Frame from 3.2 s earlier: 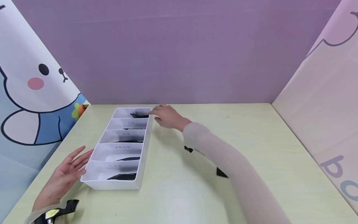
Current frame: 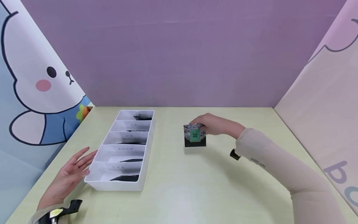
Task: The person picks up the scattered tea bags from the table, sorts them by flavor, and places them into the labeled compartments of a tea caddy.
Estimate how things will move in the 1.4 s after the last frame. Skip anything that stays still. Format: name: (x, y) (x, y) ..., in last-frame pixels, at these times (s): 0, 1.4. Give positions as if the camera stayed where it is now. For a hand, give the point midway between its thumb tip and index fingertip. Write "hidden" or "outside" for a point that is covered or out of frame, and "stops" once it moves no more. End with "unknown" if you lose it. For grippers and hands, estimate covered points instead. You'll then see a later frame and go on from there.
black tea bag packet with green label: (195, 135) (149, 102)
right hand: (194, 128) (153, 96)

